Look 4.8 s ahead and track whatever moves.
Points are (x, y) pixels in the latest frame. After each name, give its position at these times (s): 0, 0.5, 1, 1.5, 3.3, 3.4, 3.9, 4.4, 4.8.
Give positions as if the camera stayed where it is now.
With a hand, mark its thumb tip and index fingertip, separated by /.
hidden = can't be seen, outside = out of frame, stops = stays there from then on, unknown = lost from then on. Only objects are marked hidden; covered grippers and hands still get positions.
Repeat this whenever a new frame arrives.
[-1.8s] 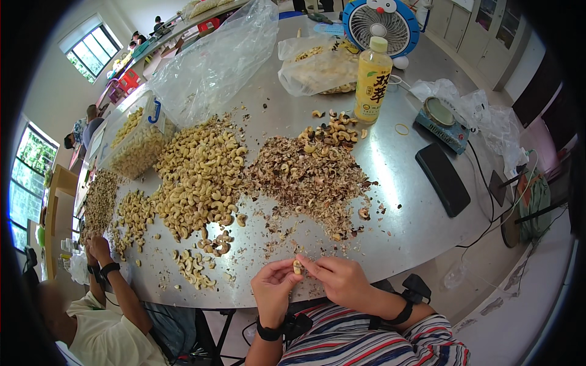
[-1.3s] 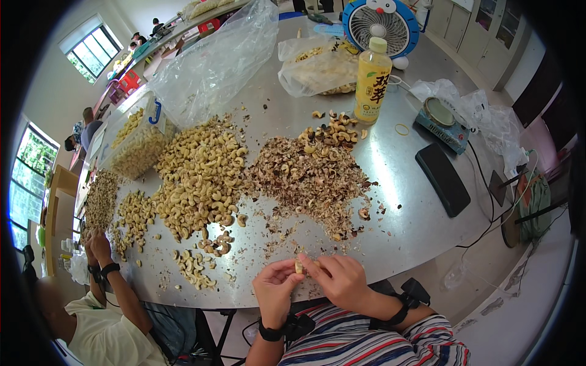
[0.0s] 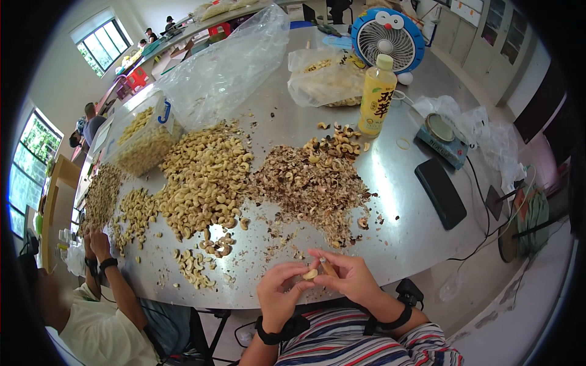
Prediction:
pale cashew nut: (309, 274) (214, 347) hidden hidden hidden hidden hidden hidden hidden
pale cashew nut: hidden hidden hidden hidden (293, 274) (303, 285) (319, 276) stops
small wooden-handled peeling knife: (328, 268) (342, 278) (349, 284) (343, 283) (341, 279) (343, 279) (346, 272) stops
left hand: (309, 281)/(303, 267) (210, 350)/(201, 351) (67, 154)/(53, 144) (173, 266)/(173, 261) (291, 282)/(295, 268) (304, 291)/(306, 277) (316, 283)/(314, 271) stops
right hand: (318, 280)/(312, 249) (330, 291)/(323, 263) (337, 294)/(329, 267) (335, 296)/(326, 272) (328, 285)/(325, 272) (325, 287)/(323, 274) (327, 280)/(326, 270) (326, 276)/(327, 268) (328, 272)/(325, 267)

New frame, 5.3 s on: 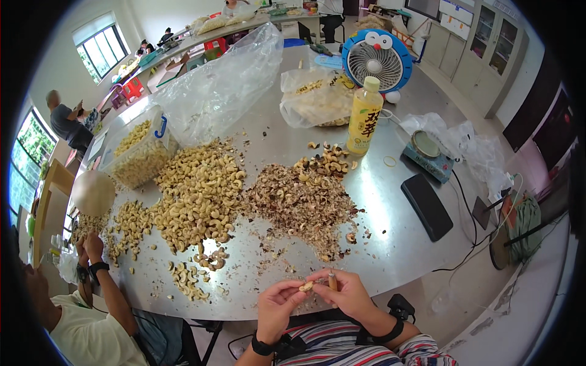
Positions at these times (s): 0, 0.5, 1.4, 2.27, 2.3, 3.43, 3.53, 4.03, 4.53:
pale cashew nut: (307, 286) (309, 287) (306, 277) (293, 279) (294, 279) hidden hidden hidden hidden
small wooden-handled peeling knife: (332, 283) (334, 282) (334, 284) (323, 285) (322, 284) (326, 279) (322, 276) (323, 278) (325, 280)
left hand: (303, 295)/(301, 282) (306, 295)/(303, 283) (303, 285)/(300, 269) (293, 289)/(289, 272) (293, 289)/(290, 272) unknown
right hand: (315, 287)/(310, 280) (317, 287)/(310, 279) (316, 290)/(313, 281) (321, 292)/(312, 275) (321, 291)/(312, 274) (321, 283)/(315, 270) (321, 282)/(314, 269) (317, 277)/(312, 266) (320, 288)/(316, 276)

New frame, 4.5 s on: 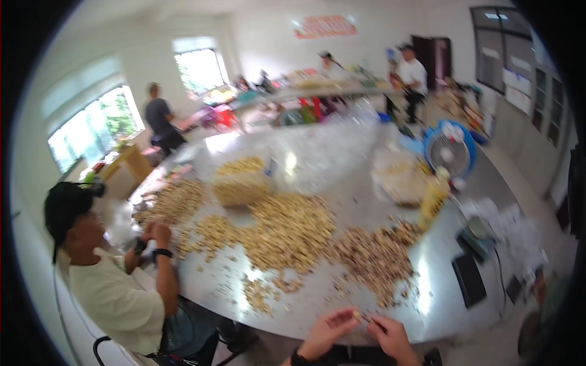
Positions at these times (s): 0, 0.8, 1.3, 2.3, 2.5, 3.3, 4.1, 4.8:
small wooden-handled peeling knife: (374, 323) (358, 327) stops
right hand: (368, 329)/(367, 319) (359, 335)/(358, 315) stops

